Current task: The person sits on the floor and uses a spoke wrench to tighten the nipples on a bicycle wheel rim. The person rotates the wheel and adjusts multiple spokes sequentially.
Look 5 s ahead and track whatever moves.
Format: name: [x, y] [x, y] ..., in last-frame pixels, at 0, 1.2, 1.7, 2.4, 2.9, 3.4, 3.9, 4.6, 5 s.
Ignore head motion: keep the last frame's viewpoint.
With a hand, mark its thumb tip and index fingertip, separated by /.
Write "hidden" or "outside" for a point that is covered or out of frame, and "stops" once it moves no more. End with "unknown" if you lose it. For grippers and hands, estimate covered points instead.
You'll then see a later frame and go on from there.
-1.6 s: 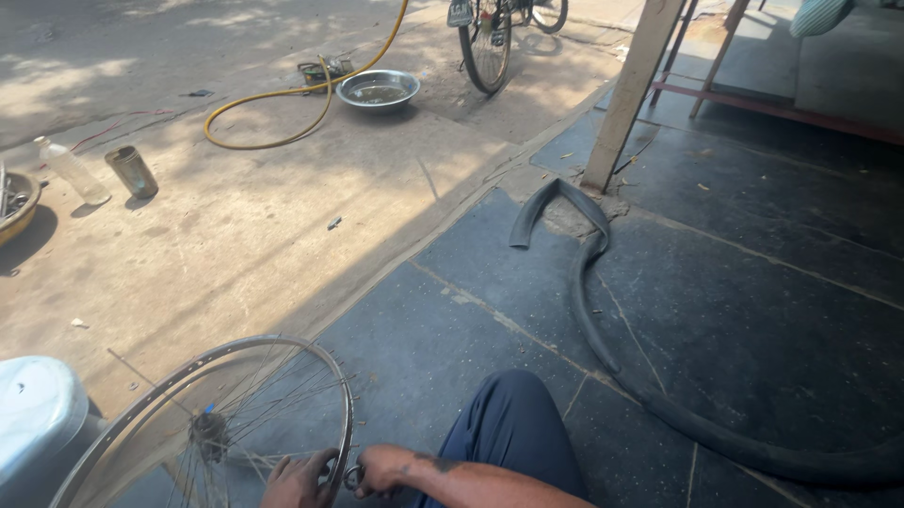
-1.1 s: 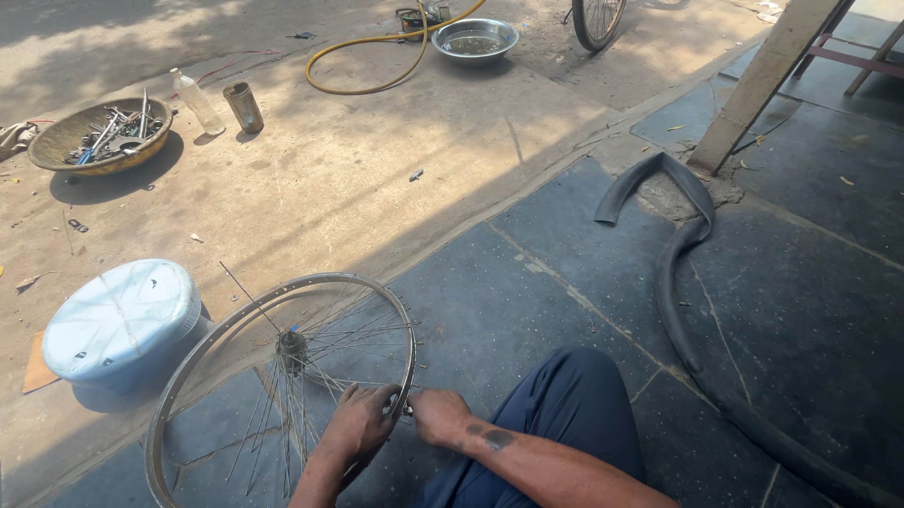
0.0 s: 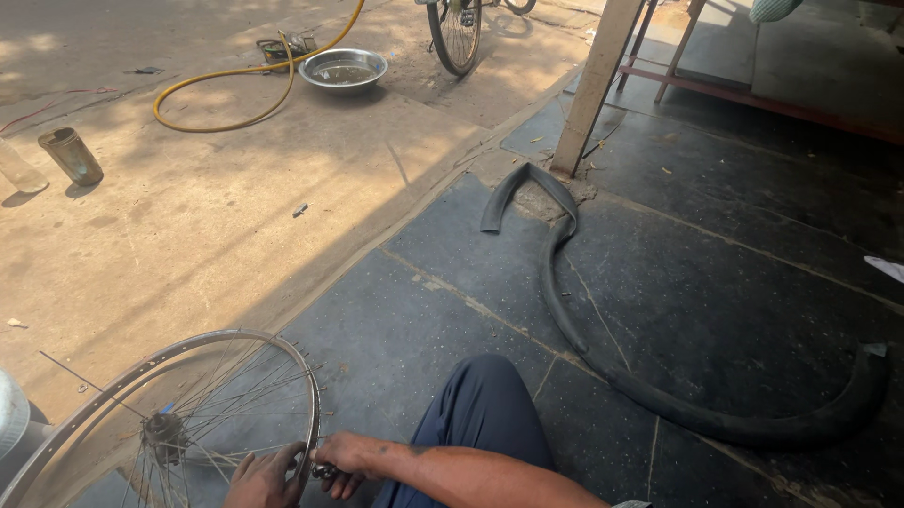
spoked metal bicycle wheel: [162, 452] [157, 438] [165, 434] [168, 440] [158, 450] [165, 433] [156, 498] [168, 467] [170, 460]
round silver spoke wrench: [322, 468] hidden hidden hidden hidden hidden hidden [327, 454] [350, 460]
left hand: [303, 470]/[298, 443] [302, 466]/[300, 440] [306, 470]/[303, 440] [295, 465]/[290, 431] [285, 473]/[278, 436] [284, 465]/[273, 431] [272, 466]/[262, 436] [271, 460]/[257, 430] [270, 457]/[256, 428]
right hand: [313, 455]/[319, 473] [332, 477]/[332, 471] [327, 478]/[330, 476] [320, 479]/[329, 467] [316, 491]/[328, 474] [322, 479]/[332, 463] [314, 473]/[325, 468] [321, 466]/[331, 464] [323, 466]/[334, 462]

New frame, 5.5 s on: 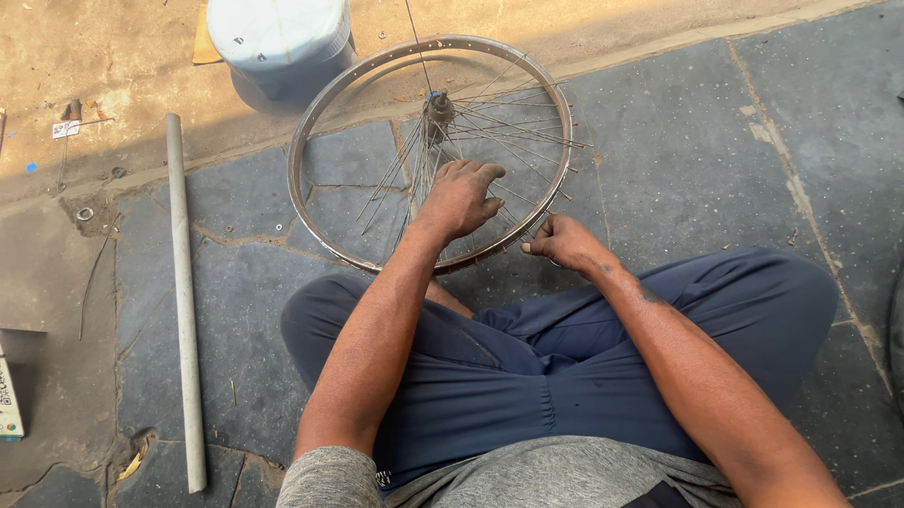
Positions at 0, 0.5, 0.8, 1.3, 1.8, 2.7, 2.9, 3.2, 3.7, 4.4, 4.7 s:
round silver spoke wrench: [551, 255] [558, 255] [555, 257] [554, 256] [554, 256] [588, 224] [595, 216] [578, 217] [563, 217] [546, 212] [548, 219]
left hand: [499, 203]/[500, 169] [499, 202]/[499, 168] [499, 202]/[499, 168] [500, 203]/[500, 170] [501, 204]/[499, 170] [501, 207]/[502, 174] [502, 210]/[503, 177] [505, 215]/[508, 181] [511, 216]/[512, 183] [521, 223]/[514, 191] [525, 227]/[521, 199]
right hand: [525, 245]/[539, 245] [544, 232]/[536, 236] [541, 234]/[533, 243] [530, 240]/[540, 238] [529, 243]/[544, 246] [554, 243]/[565, 239] [582, 205]/[577, 204] [574, 209]/[569, 204] [563, 214]/[564, 203] [550, 209]/[551, 202] [549, 218]/[559, 201]

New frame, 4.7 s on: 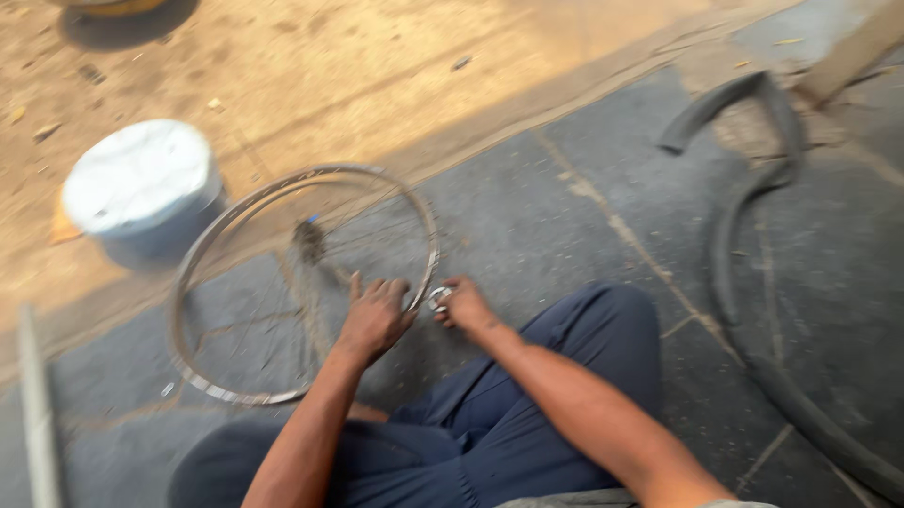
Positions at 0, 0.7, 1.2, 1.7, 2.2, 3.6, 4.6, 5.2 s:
spoked metal bicycle wheel: [305, 282] [292, 256] [287, 261] [285, 293] [283, 292] [291, 272] [296, 268] [296, 267]
round silver spoke wrench: [439, 298] [427, 302] [425, 329] [423, 313] [423, 316] [429, 312] [426, 305] [426, 302]
left hand: [412, 312]/[403, 289] [414, 310]/[418, 293] [401, 306]/[415, 276] [408, 309]/[419, 286] [410, 318]/[414, 306] [388, 307]/[393, 279] [395, 302]/[407, 273] [413, 311]/[416, 295]
right hand: [438, 297]/[445, 280] [431, 306]/[440, 276] [426, 315]/[421, 314] [424, 310]/[424, 296] [423, 305]/[429, 286] [426, 307]/[423, 311] [424, 302]/[427, 301] [428, 280]/[430, 309]

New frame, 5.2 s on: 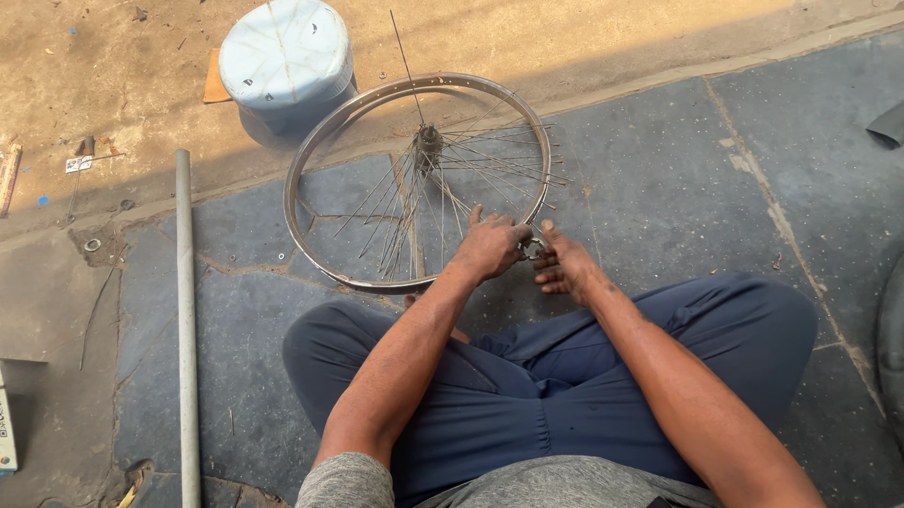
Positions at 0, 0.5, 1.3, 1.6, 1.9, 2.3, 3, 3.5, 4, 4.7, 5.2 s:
round silver spoke wrench: [534, 248] [532, 247] [522, 248] [526, 251] [527, 246] [517, 254] [518, 249] [520, 255] [526, 252] [515, 258] [510, 260]
left hand: [520, 254]/[527, 239] [511, 253]/[530, 225] [514, 253]/[527, 232] [511, 245]/[520, 243] [512, 247]/[523, 237] [506, 250]/[513, 244] [503, 255]/[512, 245] [507, 256]/[511, 252] [503, 257]/[516, 252] [504, 267]/[527, 243] [502, 259]/[509, 251]
right hand: [543, 226]/[535, 256] [522, 248]/[527, 256] [524, 245]/[522, 260] [526, 250]/[534, 247] [530, 242]/[522, 262] [521, 241]/[520, 258] [517, 237]/[512, 258] [511, 241]/[515, 253] [519, 259]/[526, 254] [515, 260]/[521, 266] [507, 269]/[516, 269]

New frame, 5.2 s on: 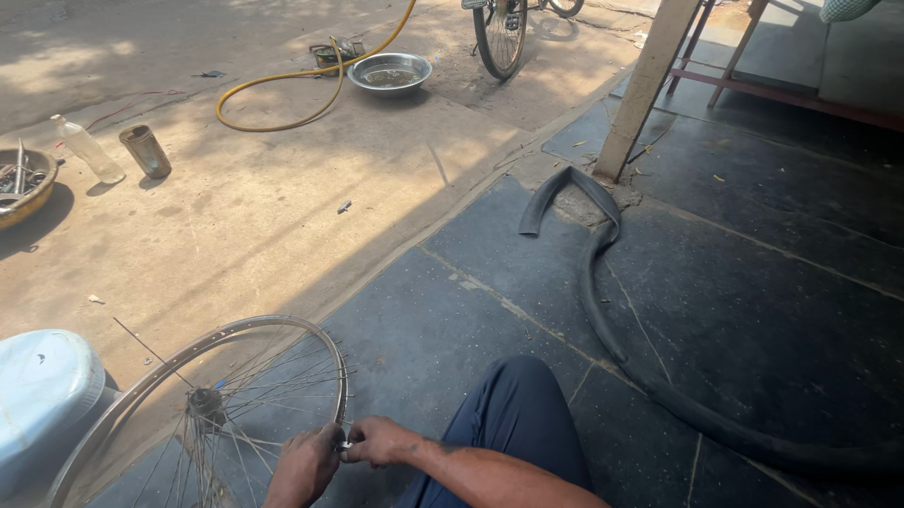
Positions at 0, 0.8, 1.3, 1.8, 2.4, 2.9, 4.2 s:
spoked metal bicycle wheel: [195, 430] [217, 389] [214, 397] [210, 407] [201, 414] [201, 415] [201, 422]
left hand: [334, 449]/[337, 437] [344, 452]/[352, 418] [346, 450]/[347, 430] [335, 439]/[341, 409] [327, 438]/[332, 405] [342, 448]/[330, 403] [329, 445]/[335, 409]
right hand: [344, 455]/[356, 449] [361, 446]/[363, 443] [360, 453]/[361, 451] [353, 448]/[350, 441] [343, 432]/[351, 453] [342, 448]/[341, 454] [345, 451]/[346, 458]

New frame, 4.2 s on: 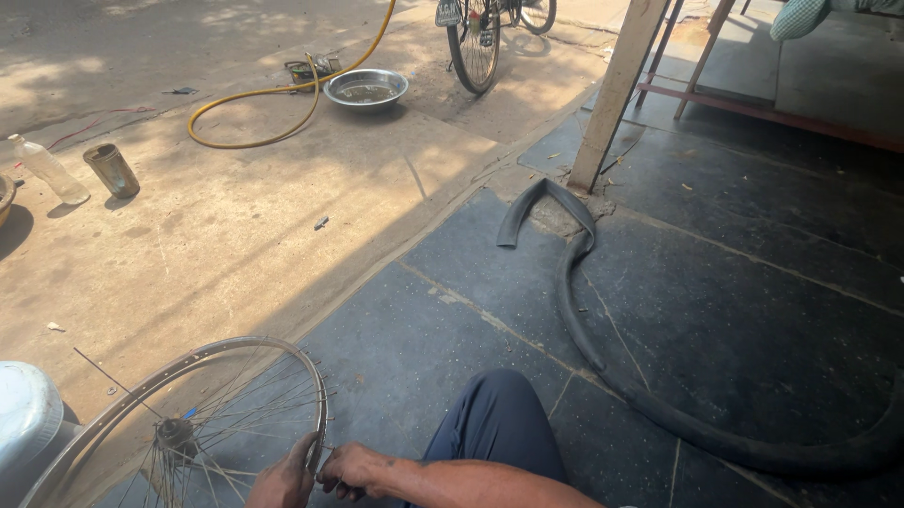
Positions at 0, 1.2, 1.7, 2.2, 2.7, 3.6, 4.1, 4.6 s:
spoked metal bicycle wheel: [169, 449] [166, 450] [161, 485] [161, 492] [161, 492] [163, 456] [157, 454] [164, 488]
round silver spoke wrench: [326, 480] [330, 474] [329, 465] [330, 472] [330, 469] [327, 475] [351, 445] [374, 417]
right hand: [324, 471]/[325, 478] [319, 466]/[324, 471] [322, 458]/[321, 472] [316, 467]/[321, 471] [317, 466]/[322, 471] [320, 465]/[322, 479] [353, 469]/[354, 464] [356, 400]/[360, 403]

